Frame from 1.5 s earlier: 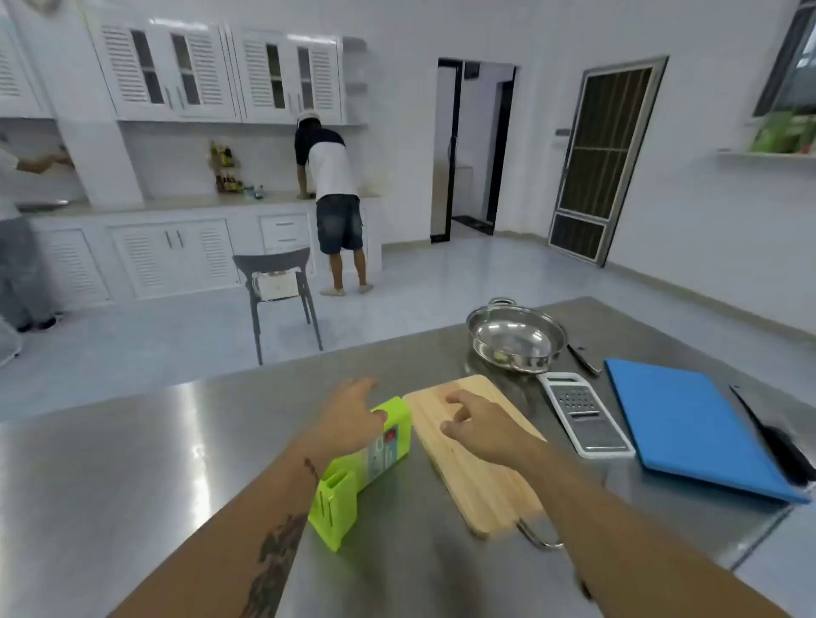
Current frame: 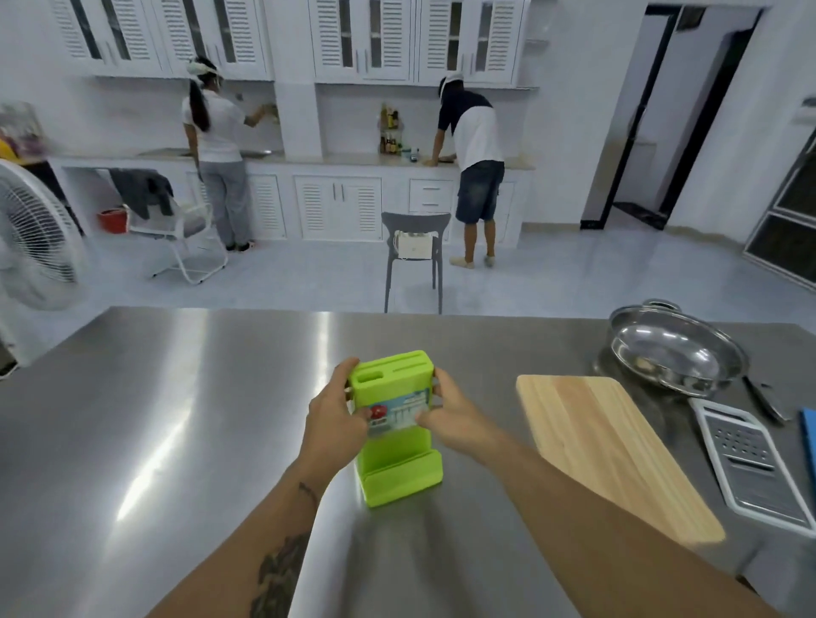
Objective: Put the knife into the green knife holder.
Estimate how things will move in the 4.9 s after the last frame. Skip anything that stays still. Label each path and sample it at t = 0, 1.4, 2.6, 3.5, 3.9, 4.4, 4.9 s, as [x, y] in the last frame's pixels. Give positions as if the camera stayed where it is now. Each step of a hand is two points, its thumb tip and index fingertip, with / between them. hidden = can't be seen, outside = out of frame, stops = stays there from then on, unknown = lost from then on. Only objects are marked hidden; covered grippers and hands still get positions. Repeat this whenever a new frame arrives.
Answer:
black-handled cleaver: outside outside outside outside [673, 384] [494, 357] [483, 328]
left hand: [365, 413]/[362, 361] [740, 436]/[752, 427] outside [802, 475]/[787, 458] [571, 410]/[568, 392] [354, 370]/[351, 347] [370, 388]/[354, 351]
right hand: [418, 420]/[418, 376] outside outside outside [711, 467]/[703, 458] [553, 399]/[541, 393] [553, 322]/[529, 318]

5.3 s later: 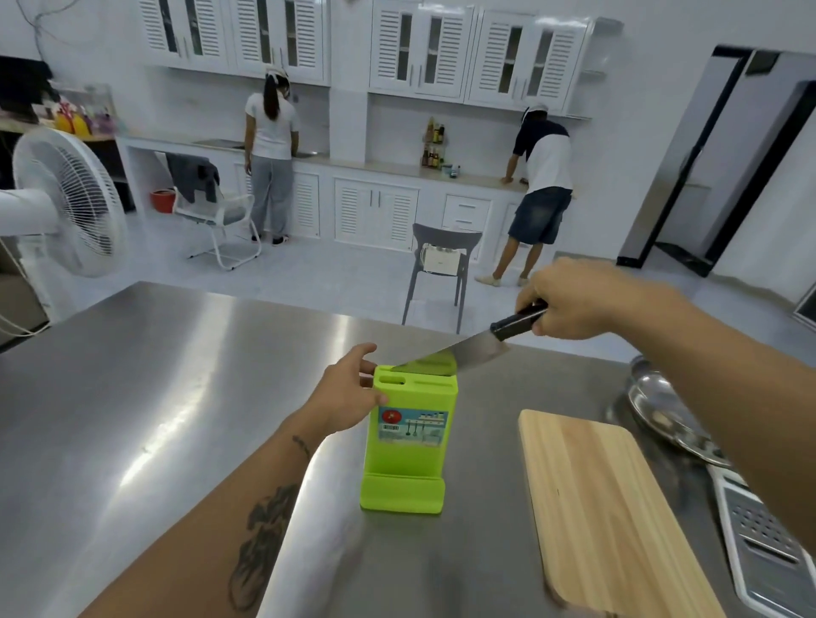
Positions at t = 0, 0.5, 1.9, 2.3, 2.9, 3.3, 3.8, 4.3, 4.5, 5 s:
green knife holder: [409, 436] [423, 444] stops
black-handled cleaver: [474, 347] [421, 364] [413, 345] stops
all-steel knife: [787, 466] [787, 466] [787, 466] [787, 466] [787, 466] [787, 466] [787, 466] [790, 455] [787, 454] outside
left hand: [382, 402]/[375, 349] [399, 406]/[403, 374] [395, 381]/[398, 366] [480, 377]/[495, 374] [713, 483]/[717, 467] [801, 531]/[790, 504] [805, 548]/[775, 490] [806, 546]/[778, 489] [805, 547]/[776, 488] [814, 519]/[791, 482]
right hand: [534, 320]/[519, 320] [427, 344]/[428, 337] [455, 378]/[462, 335] [552, 419]/[559, 375] outside outside outside [795, 492]/[795, 472] [793, 498]/[810, 475] outside

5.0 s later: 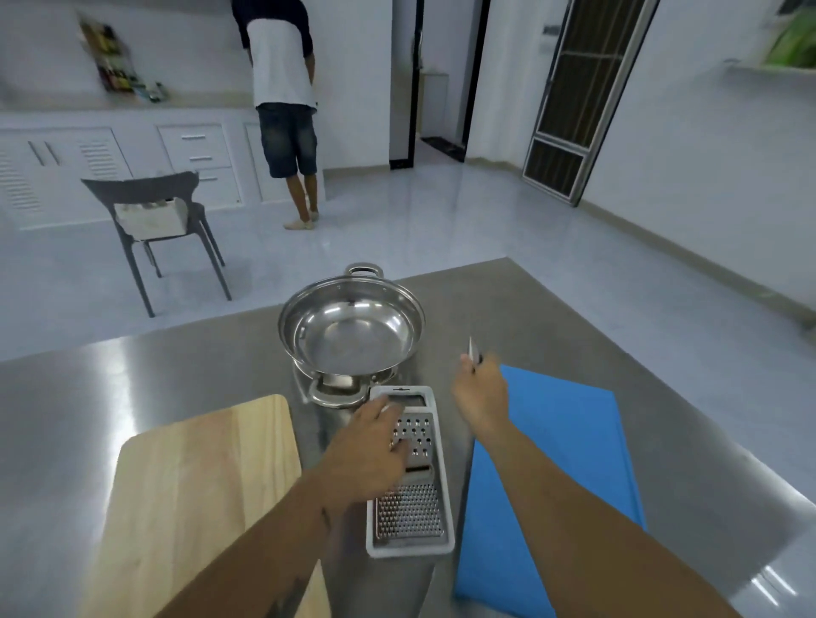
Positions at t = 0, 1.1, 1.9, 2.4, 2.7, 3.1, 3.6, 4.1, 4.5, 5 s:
all-steel knife: [473, 352] outside outside outside outside outside outside outside stops
chef's knife with riveted black handle: outside outside outside outside outside outside outside outside outside [416, 598]
left hand: [410, 435]/[403, 396] outside outside outside outside outside outside outside outside outside
right hand: [468, 356]/[471, 367] outside outside outside outside outside outside outside outside outside

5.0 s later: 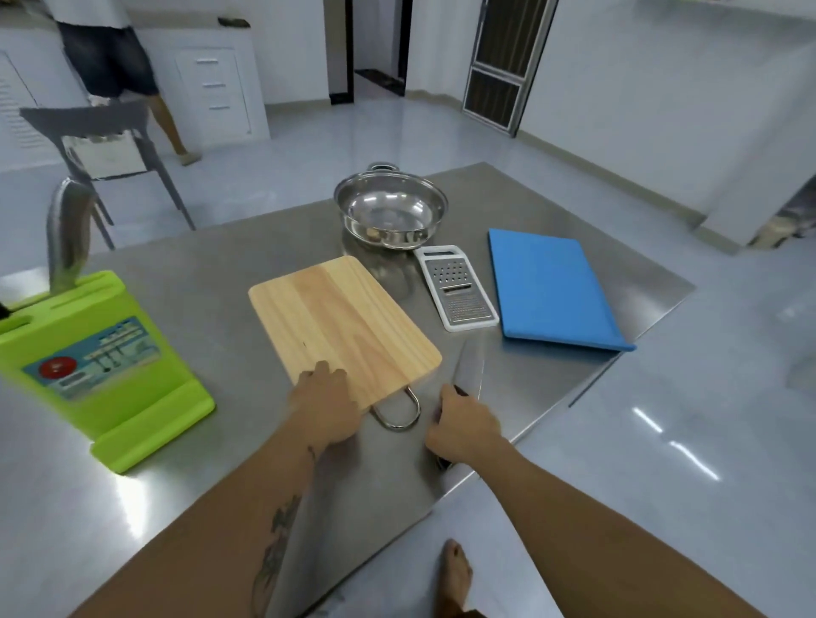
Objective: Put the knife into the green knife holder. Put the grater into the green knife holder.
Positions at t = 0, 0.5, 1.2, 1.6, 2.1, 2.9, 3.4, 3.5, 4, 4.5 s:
green knife holder: [108, 372] [108, 372] [108, 372] [108, 372] [108, 379] [119, 376] [128, 375] stops
chef's knife with riveted black handle: [464, 385] [481, 384] [297, 260] [244, 269] [169, 229] [57, 228] [64, 262] [65, 264] [66, 253] [66, 253]
left hand: [356, 397]/[340, 382] [348, 408]/[338, 395] [172, 347]/[183, 335] outside [25, 354]/outside [30, 336]/outside [27, 339]/outside [27, 339]/outside outside [256, 265]/[258, 241]
right hand: [436, 426]/[444, 408] [450, 416]/[476, 403] [353, 317]/[336, 292] [342, 284]/[308, 268] [278, 191]/[232, 202] [104, 154]/[57, 130] [101, 216]/[51, 201] [106, 225]/[45, 202] [132, 233]/[76, 164] [407, 266]/[404, 232]

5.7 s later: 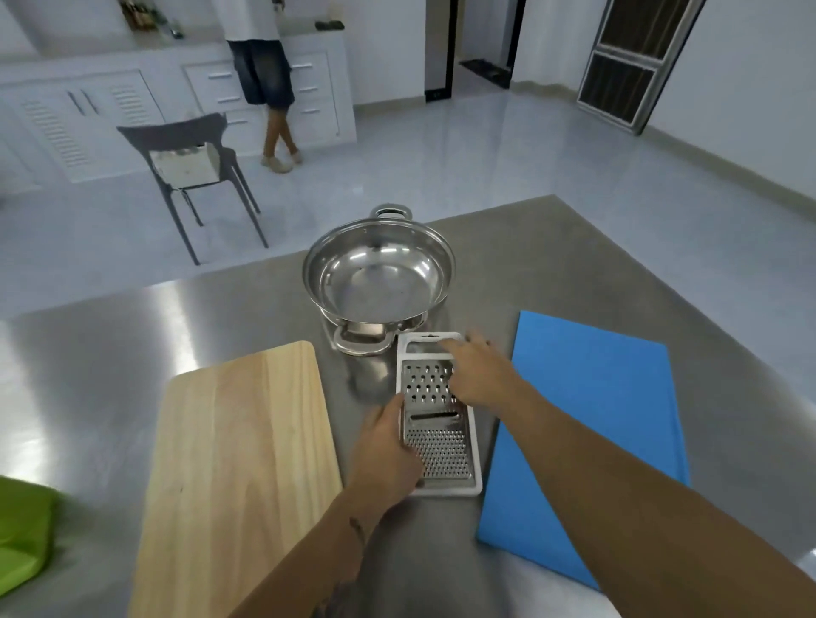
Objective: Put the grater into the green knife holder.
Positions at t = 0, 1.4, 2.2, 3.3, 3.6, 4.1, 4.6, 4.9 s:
green knife holder: [22, 533] [22, 533] [22, 533] [22, 533] [22, 533] [22, 533] outside outside
flat grater with white frame: [436, 414] [231, 484] outside outside outside outside outside outside
left hand: [415, 450]/[413, 395] [140, 479]/[173, 441] outside outside outside outside outside outside
right hand: [456, 378]/[441, 347] [356, 427]/[349, 405] outside outside [7, 532]/outside outside/[15, 468] outside outside

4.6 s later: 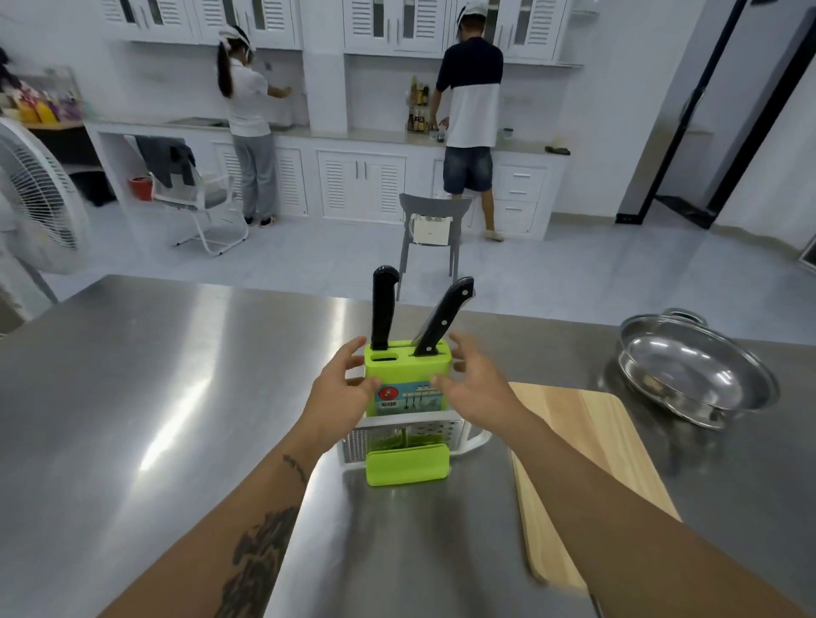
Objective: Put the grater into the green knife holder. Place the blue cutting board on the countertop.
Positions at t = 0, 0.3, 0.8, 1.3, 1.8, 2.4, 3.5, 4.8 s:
green knife holder: [408, 405] [408, 405] [352, 392] [137, 394] outside outside outside hidden
flat grater with white frame: [411, 436] [420, 431] [365, 416] [126, 419] outside outside outside hidden
left hand: [376, 376]/[369, 336] [384, 382]/[382, 341] [320, 368]/[318, 325] [85, 376]/[77, 327] outside outside outside [307, 366]/[320, 355]
right hand: [430, 376]/[447, 332] [428, 371]/[430, 342] [368, 347]/[363, 319] [148, 349]/[137, 322] outside outside outside [387, 392]/[401, 363]

